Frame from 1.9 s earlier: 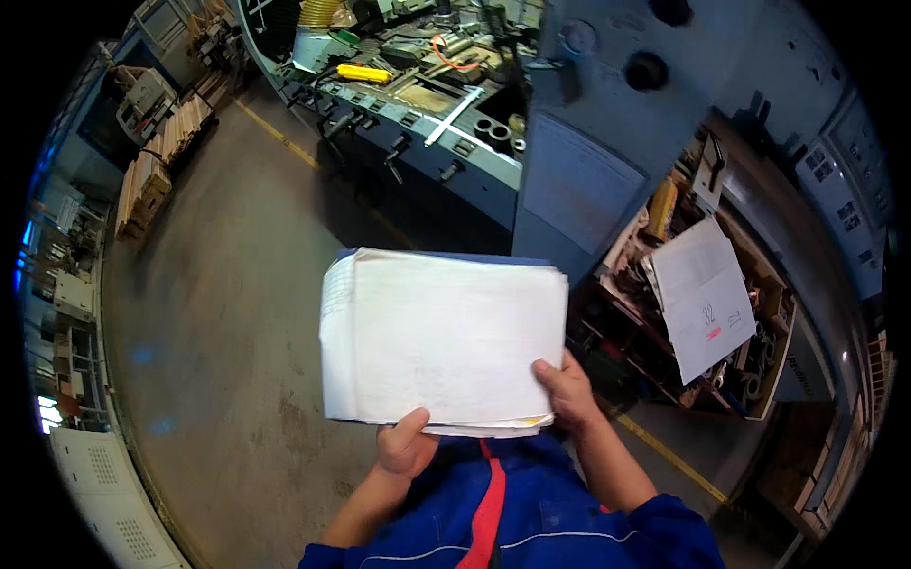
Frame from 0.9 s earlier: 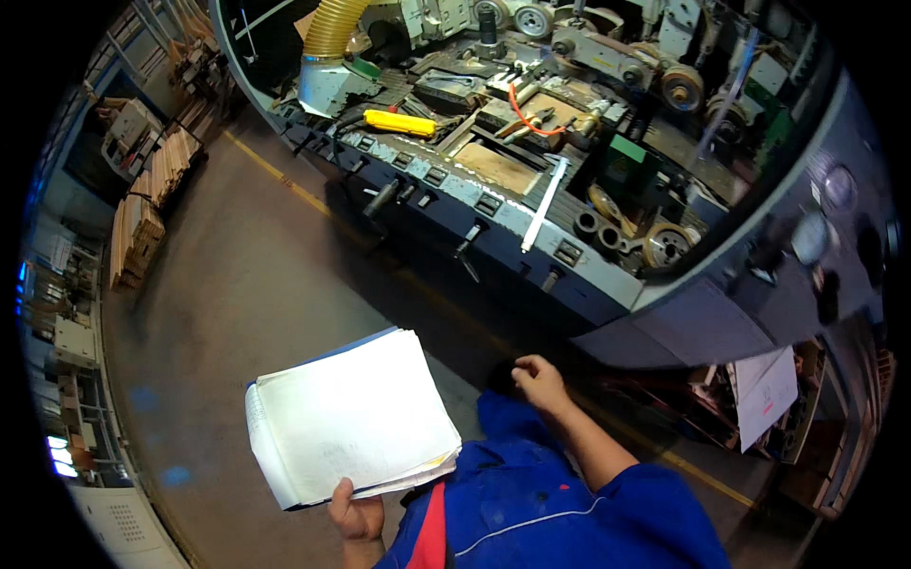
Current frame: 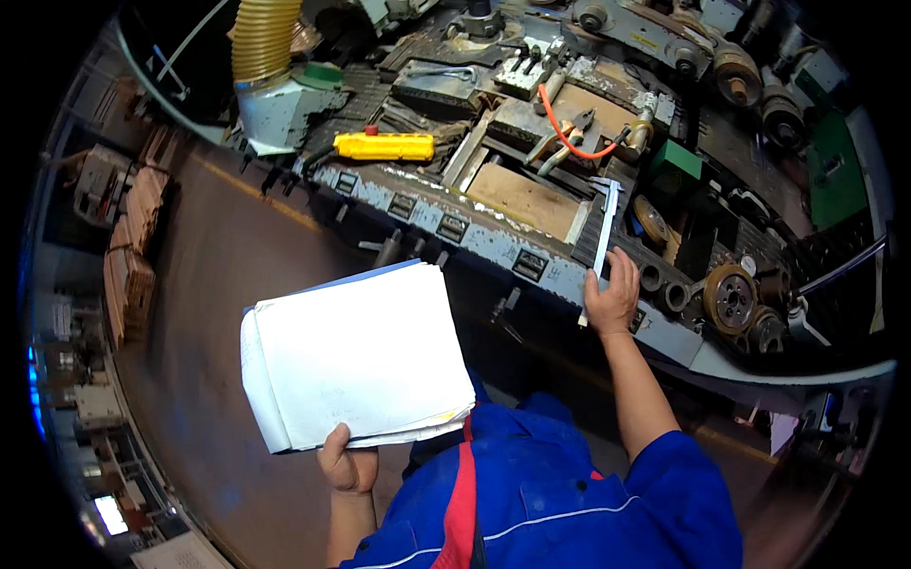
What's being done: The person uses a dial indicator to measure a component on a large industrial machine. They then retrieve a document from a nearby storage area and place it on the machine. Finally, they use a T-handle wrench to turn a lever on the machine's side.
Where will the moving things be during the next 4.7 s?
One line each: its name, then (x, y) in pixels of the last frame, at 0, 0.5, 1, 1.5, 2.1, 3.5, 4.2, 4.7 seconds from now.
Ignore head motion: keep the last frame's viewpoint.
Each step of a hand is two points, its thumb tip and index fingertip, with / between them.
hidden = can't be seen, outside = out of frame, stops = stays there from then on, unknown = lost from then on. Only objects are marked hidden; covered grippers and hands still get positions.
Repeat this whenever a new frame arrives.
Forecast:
stack of white papers on a blue clipboard: (357, 358) (353, 193) (399, 162) stops
left hand: (345, 428)/(336, 390) (331, 243)/(347, 218) (385, 196)/(392, 195) (421, 270)/(419, 258) (423, 232)/(425, 209) (439, 195)/(448, 176) stops

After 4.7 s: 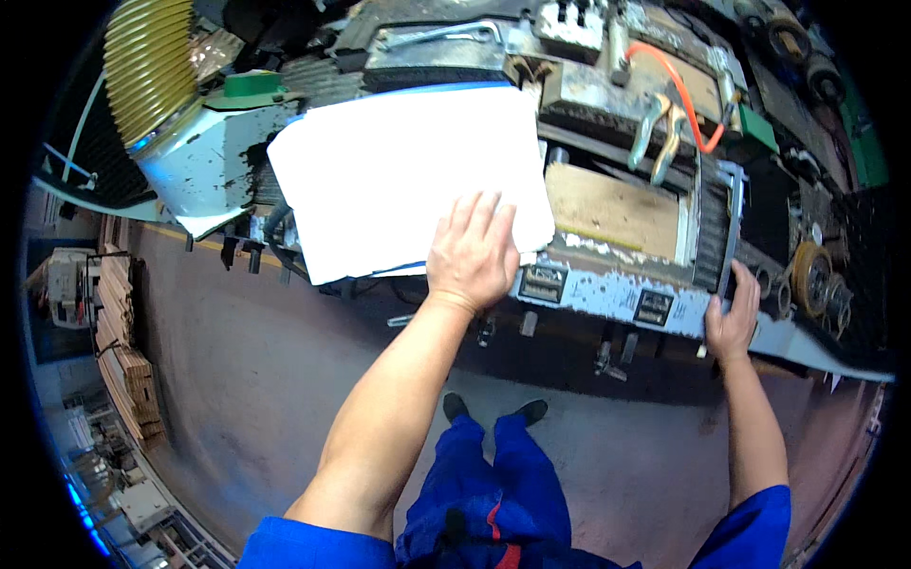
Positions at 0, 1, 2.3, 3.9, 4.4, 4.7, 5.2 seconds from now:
metal crank wrench with socket: hidden hidden hidden (522, 392) (511, 384) (515, 377) (488, 367)
left hand: (505, 238)/(510, 205) (515, 261)/(532, 226) stops
right hand: (720, 297)/(738, 262) (715, 296)/(734, 258) (713, 299)/(730, 266) (523, 395)/(507, 363) (523, 389)/(500, 356) (517, 384)/(503, 350) (461, 390)/(476, 355)

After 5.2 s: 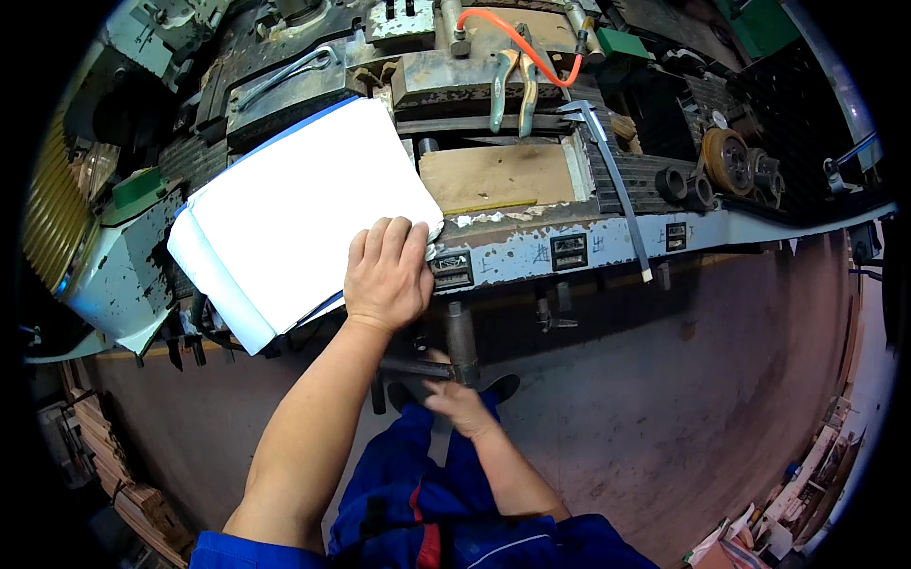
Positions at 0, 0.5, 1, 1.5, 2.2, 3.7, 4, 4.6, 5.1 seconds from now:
metal crank wrench with socket: (431, 368) (423, 370) (424, 370) (423, 370) (423, 369) (425, 410) (547, 391) (514, 356) (483, 356)
right hand: (425, 396)/(427, 358) (370, 399)/(381, 379) (371, 400)/(381, 380) (370, 399)/(381, 378) (370, 398)/(380, 378) (361, 501)/(355, 489) (575, 424)/(578, 410) (560, 352)/(575, 342) (502, 352)/(509, 343)

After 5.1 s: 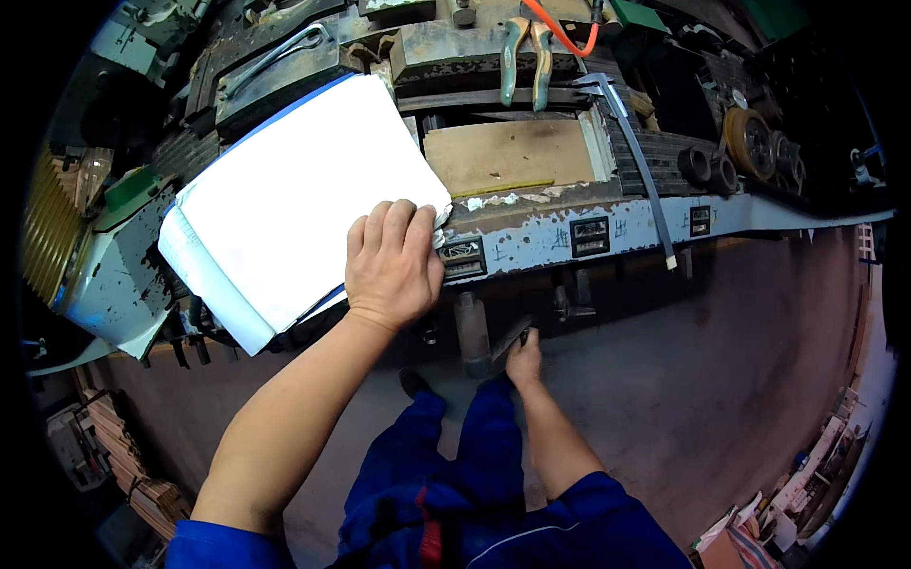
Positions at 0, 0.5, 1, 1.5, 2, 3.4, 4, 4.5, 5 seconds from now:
metal crank wrench with socket: (498, 349) (480, 352) (479, 343) (479, 343) (479, 343) (479, 343) (489, 347) (473, 363) (437, 376)
small metal locking lever: (572, 310) (572, 310) (572, 310) (574, 312) (568, 309) (562, 316) (551, 315) hidden hidden
right hand: (517, 339)/(524, 330) (485, 339)/(490, 333) (510, 336)/(527, 315) (560, 312)/(566, 309) (570, 304)/(581, 304) (558, 323)/(570, 323) (485, 358)/(511, 323) (451, 333)/(461, 323) (360, 372)/(355, 390)

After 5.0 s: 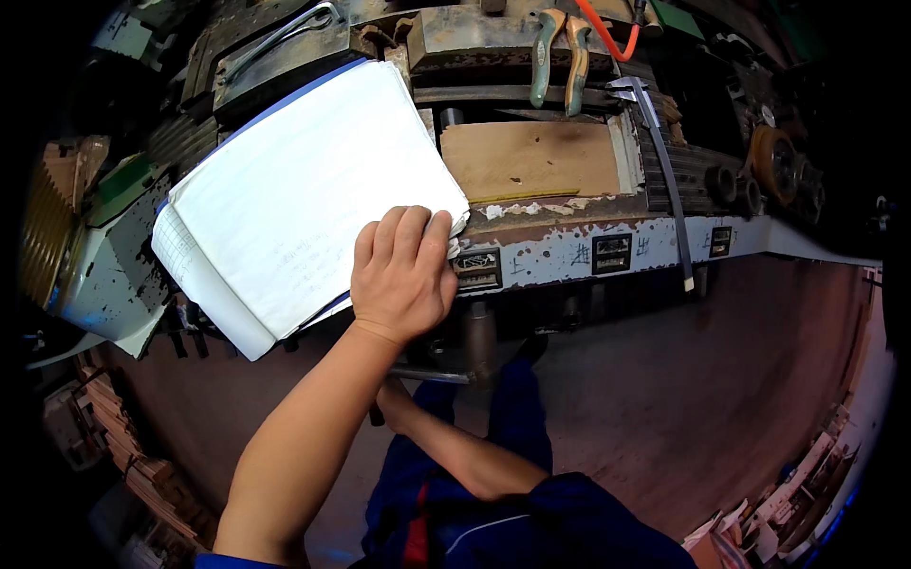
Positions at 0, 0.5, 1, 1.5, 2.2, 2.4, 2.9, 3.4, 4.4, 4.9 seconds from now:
stack of white papers on a blue clipboard: (309, 203) (309, 203) (309, 203) (309, 203) (309, 203) (309, 203) (309, 203) (309, 203) (199, 203) (258, 111)
metal crank wrench with socket: (438, 376) (437, 400) (511, 421) (558, 376) (555, 370) (559, 372) (537, 380) stops
left hand: (436, 265)/(443, 215) (439, 266)/(447, 218) (434, 259)/(443, 212) (436, 260)/(445, 214) (443, 268)/(442, 218) (450, 265)/(450, 215) (447, 263)/(445, 213) (358, 303)/(308, 270) (122, 293)/(130, 245) (151, 209)/(167, 176)
right hand: (361, 370)/(355, 388) (328, 452)/(327, 461) (509, 508)/(509, 510) (631, 377)/(629, 367) (631, 379)/(632, 363) (626, 384)/(634, 358) (546, 209)/(555, 185) (546, 187)/(555, 185) stops

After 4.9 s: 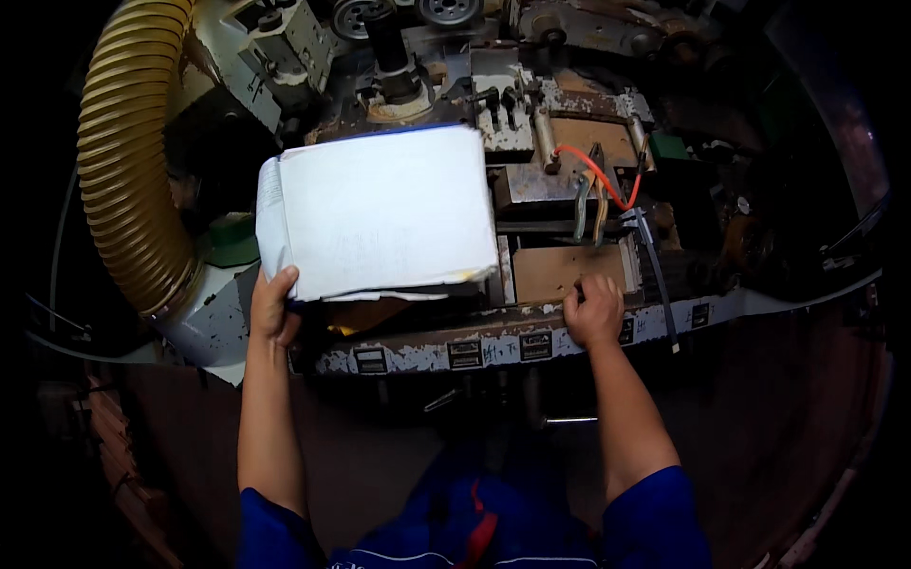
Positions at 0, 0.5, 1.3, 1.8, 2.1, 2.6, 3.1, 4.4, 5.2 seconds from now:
left hand: (294, 270)/(296, 245) (320, 303)/(281, 278) (390, 362)/(377, 327) (388, 363)/(380, 330) (390, 362)/(384, 330) (403, 354)/(396, 319) (358, 135)/(352, 115) (370, 134)/(369, 122) (371, 133)/(370, 123)
right hand: (577, 291)/(583, 290) (577, 289)/(583, 288) (565, 302)/(573, 294) (563, 304)/(570, 294) (565, 303)/(571, 301) (567, 299)/(575, 300) (577, 299)/(583, 301) stops

